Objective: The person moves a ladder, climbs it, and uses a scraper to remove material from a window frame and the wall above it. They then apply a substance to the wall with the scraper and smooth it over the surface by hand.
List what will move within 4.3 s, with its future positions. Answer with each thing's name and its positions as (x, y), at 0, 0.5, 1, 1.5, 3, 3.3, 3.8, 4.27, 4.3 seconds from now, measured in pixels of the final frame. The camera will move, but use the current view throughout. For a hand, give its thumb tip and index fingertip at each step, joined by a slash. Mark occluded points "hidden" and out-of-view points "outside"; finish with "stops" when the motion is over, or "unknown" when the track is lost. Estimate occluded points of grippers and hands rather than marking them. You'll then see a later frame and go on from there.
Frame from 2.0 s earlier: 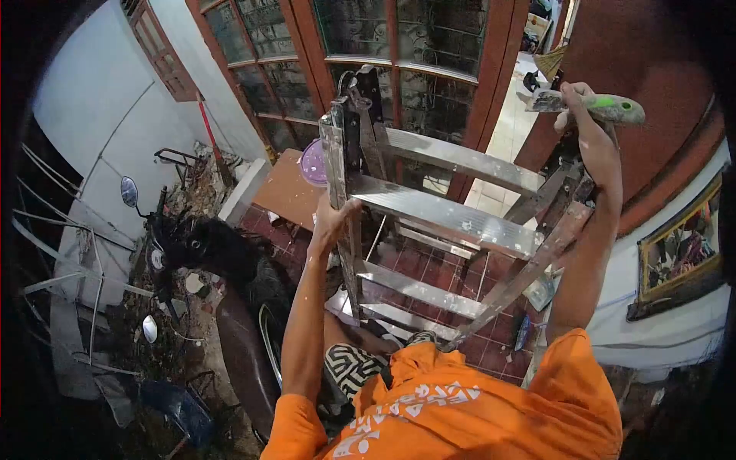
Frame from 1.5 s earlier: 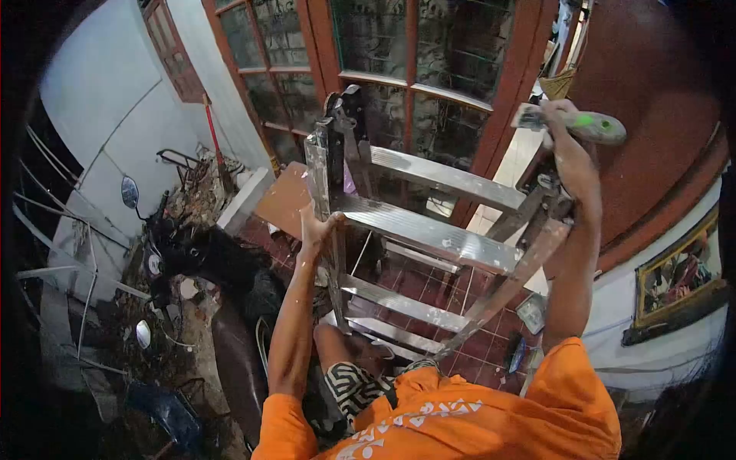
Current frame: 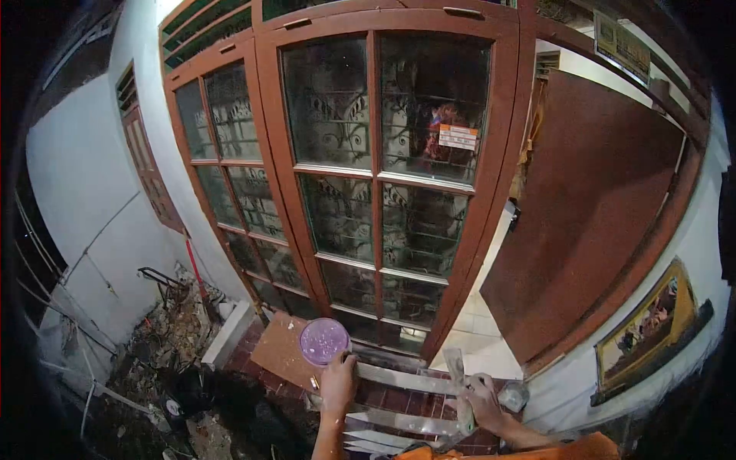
paint scraper with green and grey handle: (461, 393) (436, 368) (365, 227) (409, 1) outside stops
left hand: (351, 370)/(354, 358) (368, 356)/(358, 352) (334, 259)/(331, 246) (356, 363)/(350, 354) outside outside outside outside outside
right hand: (450, 403)/(457, 390) (422, 388)/(424, 364) (343, 264)/(350, 225) (406, 4)/(400, 1) outside outside outside outside outside

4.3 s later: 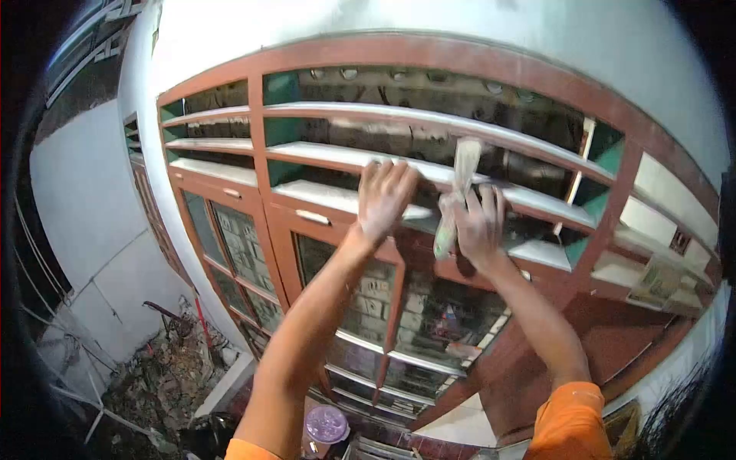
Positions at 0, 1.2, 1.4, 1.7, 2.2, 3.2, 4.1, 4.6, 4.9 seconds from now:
paint scraper with green and grey handle: (457, 200) (476, 199) (511, 208) (564, 254) (535, 277) (420, 11) (391, 1) (401, 7) outside
left hand: (408, 186)/(410, 175) (408, 190)/(411, 171) (407, 179)/(410, 167) (409, 183)/(410, 167) (412, 184)/(408, 176) (411, 186)/(408, 174) (350, 68)/(343, 45) outside outside
right hand: (454, 209)/(451, 202) (454, 211)/(448, 203) (493, 267)/(488, 203) (642, 320)/(547, 240) (539, 309)/(538, 268) (425, 8)/(423, 15) outside/(397, 6) (402, 3)/(406, 11) outside

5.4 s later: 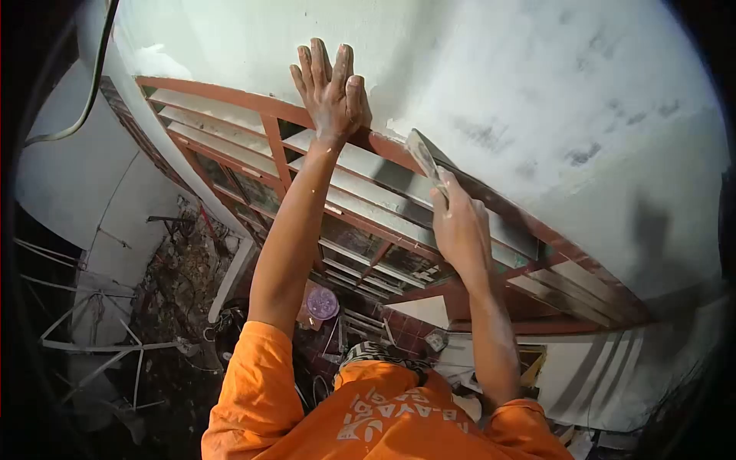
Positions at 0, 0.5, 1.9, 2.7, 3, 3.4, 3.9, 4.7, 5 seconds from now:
paint scraper with green and grey handle: (438, 183) (411, 169) (409, 159) (432, 141) (442, 146) (425, 130) (431, 122) (415, 106) (438, 144)
right hand: (440, 192)/(444, 179) (412, 175)/(418, 153) (406, 164)/(422, 143) (429, 145)/(439, 128) (428, 153)/(443, 136) (416, 138)/(424, 126) (419, 137)/(427, 121) (406, 115)/(419, 98) (425, 150)/(434, 134)

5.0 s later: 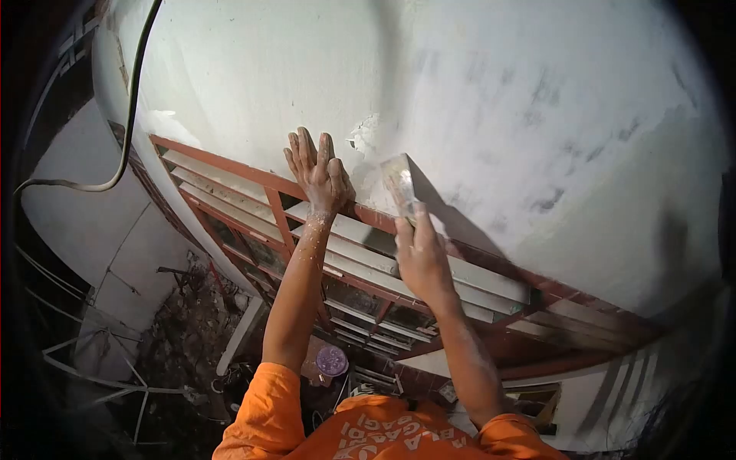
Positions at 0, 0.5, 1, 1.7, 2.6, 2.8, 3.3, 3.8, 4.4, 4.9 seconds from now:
paint scraper with green and grey handle: (409, 214) (404, 202) (403, 202) (382, 169) (416, 209) (374, 194) (391, 199) (401, 201) (381, 193) (367, 189)
right hand: (397, 220)/(407, 205) (388, 203)/(397, 194) (397, 195)/(412, 179) (376, 173)/(389, 159) (416, 213)/(420, 208) (374, 199)/(379, 194) (393, 204)/(398, 200) (400, 204)/(407, 202) (380, 195)/(390, 189) (365, 185)/(376, 174)

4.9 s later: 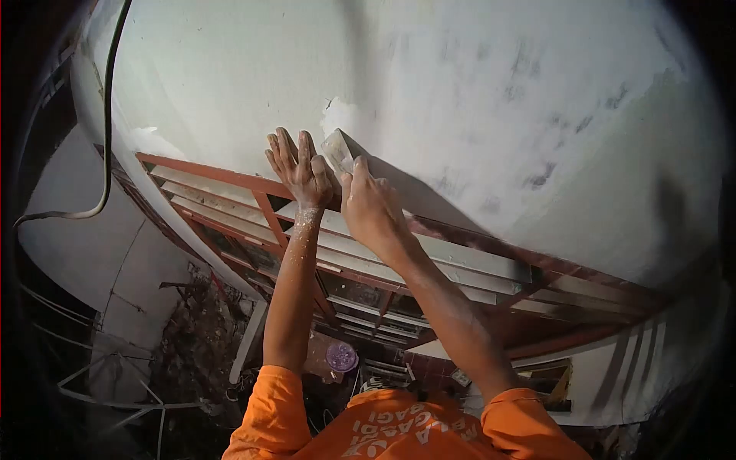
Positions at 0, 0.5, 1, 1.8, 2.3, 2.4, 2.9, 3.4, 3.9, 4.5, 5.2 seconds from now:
paint scraper with green and grey handle: (352, 182) (342, 172) (354, 177) (425, 211) (409, 273) (425, 297) (410, 339) (416, 291) (405, 204) (366, 219) (393, 233)
left hand: (316, 155)/(305, 129) (316, 156)/(303, 129) (318, 157)/(303, 129) (315, 160)/(295, 132) (338, 378)/(339, 374) (332, 406)/(335, 403) (362, 359)/(369, 355) (387, 257)/(410, 262) (366, 180)/(382, 177) (335, 198)/(350, 202) (358, 200)/(377, 206)
right hand: (349, 178)/(360, 166) (333, 169)/(350, 149) (350, 174)/(370, 151) (420, 197)/(423, 198) (405, 278)/(412, 260) (421, 306)/(427, 281) (412, 350)/(413, 326) (499, 324)/(509, 298) (555, 237)/(585, 214) (534, 224)/(575, 210) (532, 225)/(573, 210)

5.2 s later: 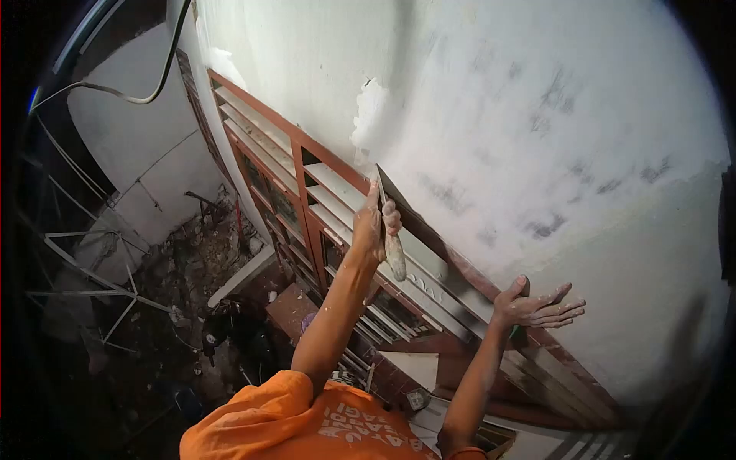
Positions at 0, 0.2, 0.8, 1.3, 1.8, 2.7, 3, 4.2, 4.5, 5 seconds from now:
paint scraper with green and grey handle: (388, 223) (374, 204) (369, 206) (371, 201) (372, 205) (368, 215) (382, 227) (342, 185) (358, 188) (362, 181)
left hand: (369, 180)/(384, 193) (355, 167)/(368, 176) (359, 164)/(368, 183) (360, 161)/(370, 182) (357, 168)/(369, 183) (353, 174)/(366, 187) (365, 179)/(377, 199) (335, 144)/(343, 164) (350, 141)/(357, 164) (352, 132)/(360, 154)

